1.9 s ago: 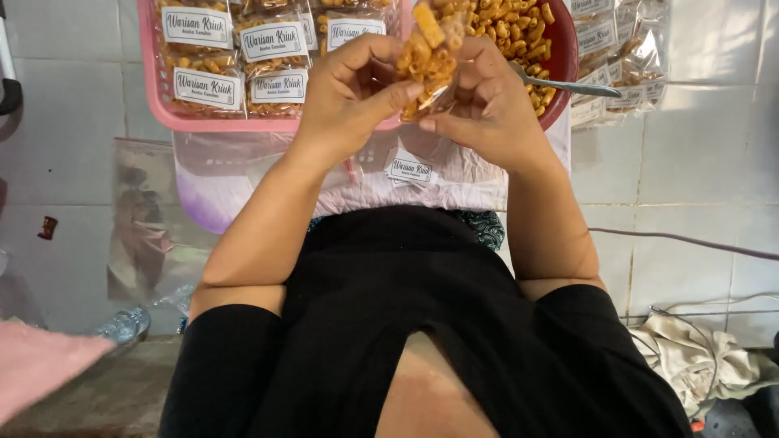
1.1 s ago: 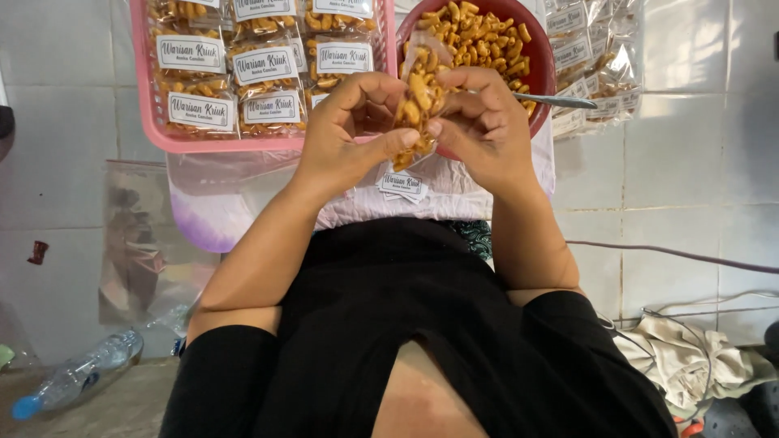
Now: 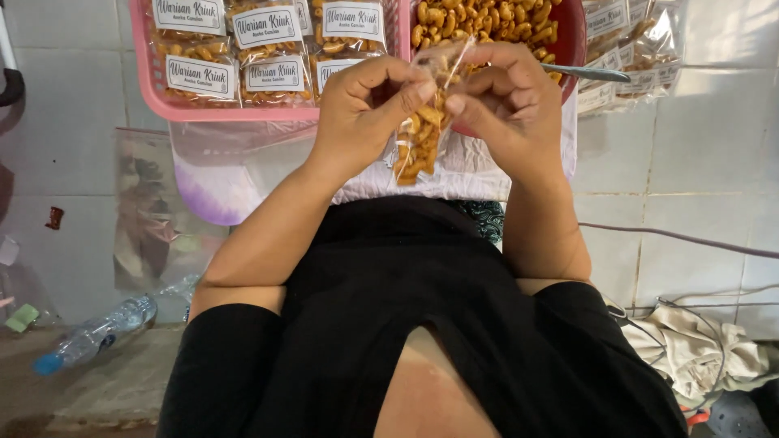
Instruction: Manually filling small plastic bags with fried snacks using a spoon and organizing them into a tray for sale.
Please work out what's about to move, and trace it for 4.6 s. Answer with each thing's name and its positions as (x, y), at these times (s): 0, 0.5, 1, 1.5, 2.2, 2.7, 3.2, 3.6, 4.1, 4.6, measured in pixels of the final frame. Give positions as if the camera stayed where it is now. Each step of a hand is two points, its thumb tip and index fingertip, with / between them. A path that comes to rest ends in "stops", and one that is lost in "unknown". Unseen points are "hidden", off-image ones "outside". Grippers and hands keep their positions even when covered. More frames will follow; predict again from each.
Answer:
small clear bag of fried snacks: (424, 122) (419, 108) (445, 89) (442, 75) (429, 109) (419, 125) (411, 128) (397, 132) (377, 149) (348, 165)
left hand: (428, 94)/(428, 87) (421, 78)/(420, 68) (429, 123)/(425, 98) (430, 122)/(424, 81) (428, 110)/(428, 88) (422, 116)/(419, 112) (399, 108)/(427, 82) (403, 164)/(420, 133) (379, 182)/(410, 119) (357, 183)/(348, 152)
right hand: (450, 108)/(469, 56) (418, 141)/(435, 62) (433, 125)/(457, 52) (457, 98)/(480, 29) (447, 115)/(463, 53) (448, 97)/(453, 55) (442, 98)/(444, 54) (431, 110)/(435, 57) (402, 157)/(396, 152) (433, 163)/(439, 152)

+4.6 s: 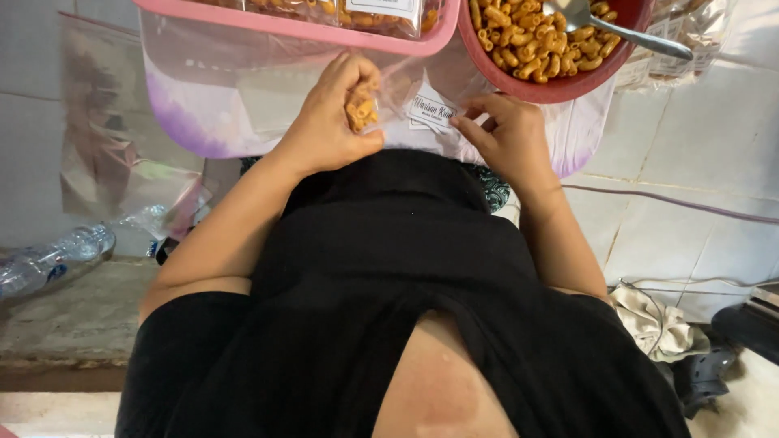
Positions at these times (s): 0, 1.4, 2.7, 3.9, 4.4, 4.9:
small clear bag of fried snacks: (366, 107) (357, 106) (371, 104) (388, 112) (393, 119) (387, 120)
white printed paper label: (432, 109) (472, 120) (448, 121) (431, 118) (431, 125) (419, 118)
left hand: (373, 130)/(370, 91) (361, 118)/(358, 81) (385, 119)/(368, 79) (390, 137)/(389, 95) (362, 100)/(381, 92) (355, 82)/(393, 93)
right hand: (458, 122)/(467, 110) (494, 121)/(511, 88) (470, 126)/(483, 112) (451, 118)/(475, 98) (464, 124)/(468, 110) (456, 119)/(462, 108)

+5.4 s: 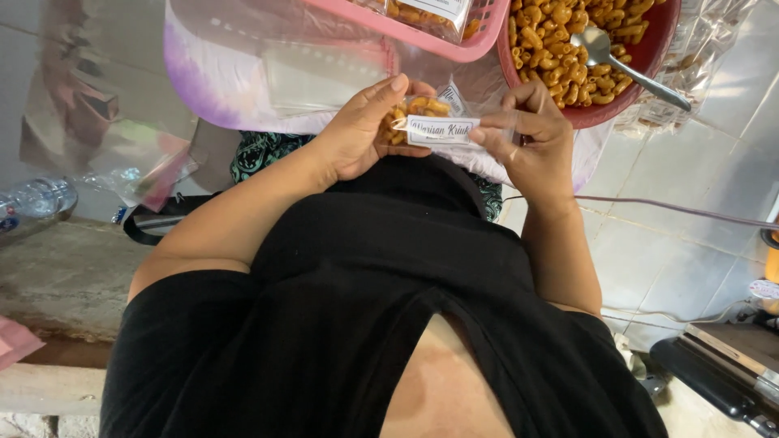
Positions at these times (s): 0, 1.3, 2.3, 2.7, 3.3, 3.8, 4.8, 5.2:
small clear bag of fried snacks: (424, 123) (427, 136) (431, 146) (440, 148) (481, 92) (467, 119) (442, 152) (442, 157)
white printed paper label: (441, 131) (428, 143) (415, 146) (424, 137) hidden hidden hidden hidden
left hand: (401, 83)/(427, 94) (408, 94)/(432, 95) (412, 97)/(437, 104) (430, 74)/(452, 132) (478, 115)/(490, 67) (466, 109)/(476, 99) (432, 118)/(448, 114) (431, 123)/(430, 117)
right hand: (472, 135)/(479, 123) (468, 170)/(485, 155) (441, 167)/(450, 122) (455, 176)/(447, 102) (492, 109)/(500, 93) (493, 114)/(496, 99) (475, 135)/(470, 111) (476, 137)/(474, 114)

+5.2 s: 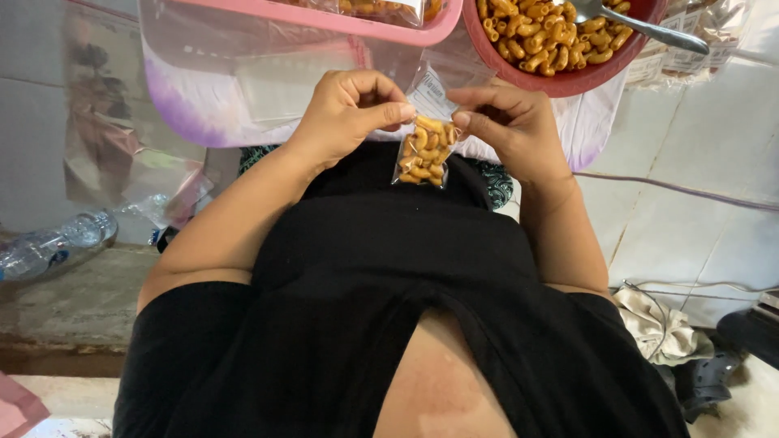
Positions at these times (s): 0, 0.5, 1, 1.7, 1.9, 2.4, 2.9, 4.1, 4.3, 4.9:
small clear bag of fried snacks: (425, 148) (424, 149) (417, 151) (430, 131) (442, 103) (421, 64) (386, 71) outside outside outside
white printed paper label: hidden hidden hidden hidden (443, 110) (418, 67) (388, 79) outside outside outside
empty clear plastic bag: hidden hidden hidden hidden hidden hidden hidden hidden (305, 77) (328, 79)
left hand: (407, 115)/(406, 109) (415, 119)/(424, 111) (408, 138)/(423, 124) (405, 107)/(414, 94) (409, 101)/(413, 98) (415, 85)/(402, 57) (381, 85)/(375, 48) outside outside (341, 104)/(335, 78)
right hand: (458, 122)/(453, 98) (456, 128)/(451, 92) (443, 144)/(421, 136) (437, 150)/(425, 120) (452, 116)/(446, 80) (434, 99)/(452, 13) (404, 101)/(418, 15) unknown

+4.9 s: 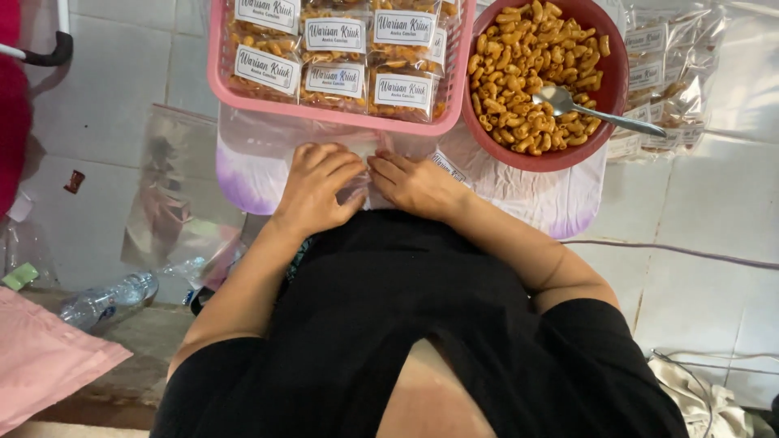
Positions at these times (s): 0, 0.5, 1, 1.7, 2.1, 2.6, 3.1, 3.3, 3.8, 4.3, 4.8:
empty clear plastic bag: (359, 168) (365, 162) (392, 147) (393, 146) (430, 167) (402, 219) (400, 233) (388, 245) (414, 136) (438, 104) (423, 103)
left hand: (368, 185)/(364, 167) (350, 177)/(356, 168) (358, 161)/(358, 153) (368, 164)/(359, 134) (419, 169)/(433, 151) (421, 195)/(424, 188) (434, 205)/(430, 204) (433, 214)/(431, 210) (419, 138)/(436, 97) (402, 51)/outside (428, 92)/(429, 21)
right hand: (377, 179)/(372, 170) (392, 168)/(390, 162) (445, 145)/(451, 104) (447, 144)/(463, 112) (436, 170)/(446, 142) (454, 182)/(450, 178) (462, 207)/(442, 210) (467, 227)/(433, 223) (462, 179)/(451, 157) (433, 166)/(452, 100) (483, 141)/(466, 132)

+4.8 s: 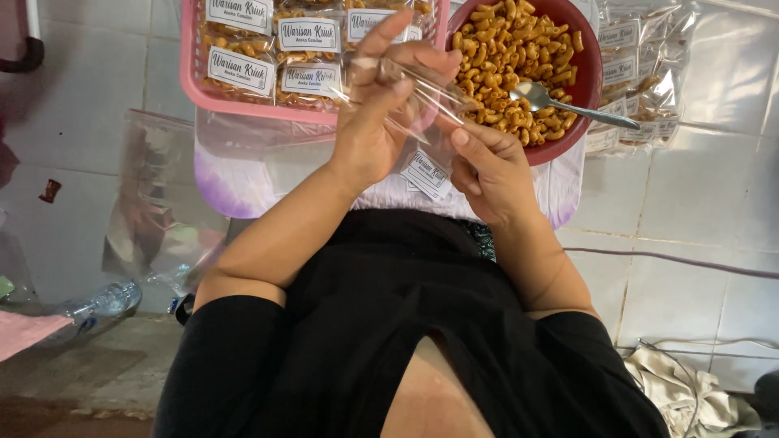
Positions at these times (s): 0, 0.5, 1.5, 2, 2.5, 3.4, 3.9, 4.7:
empty clear plastic bag: (402, 97) (430, 111) (413, 108) (398, 102) (405, 102) (401, 96) (421, 86) (458, 69)
metal spoon: (572, 108) (572, 108) (572, 108) (572, 108) (573, 112) (568, 140) (560, 120) (602, 121)
left hand: (407, 86)/(404, 15) (407, 84)/(435, 42) (399, 59)/(397, 23) (383, 55)/(381, 25) (380, 55)/(384, 47) (371, 47)/(390, 46) (398, 33)/(417, 32) (434, 20)/(443, 6)
right hand: (465, 135)/(448, 127) (484, 125)/(451, 112) (509, 132)/(438, 106) (590, 163)/(583, 150) (613, 129)/(629, 108) (619, 136)/(622, 123) (603, 126)/(605, 118) (679, 130)/(682, 119)

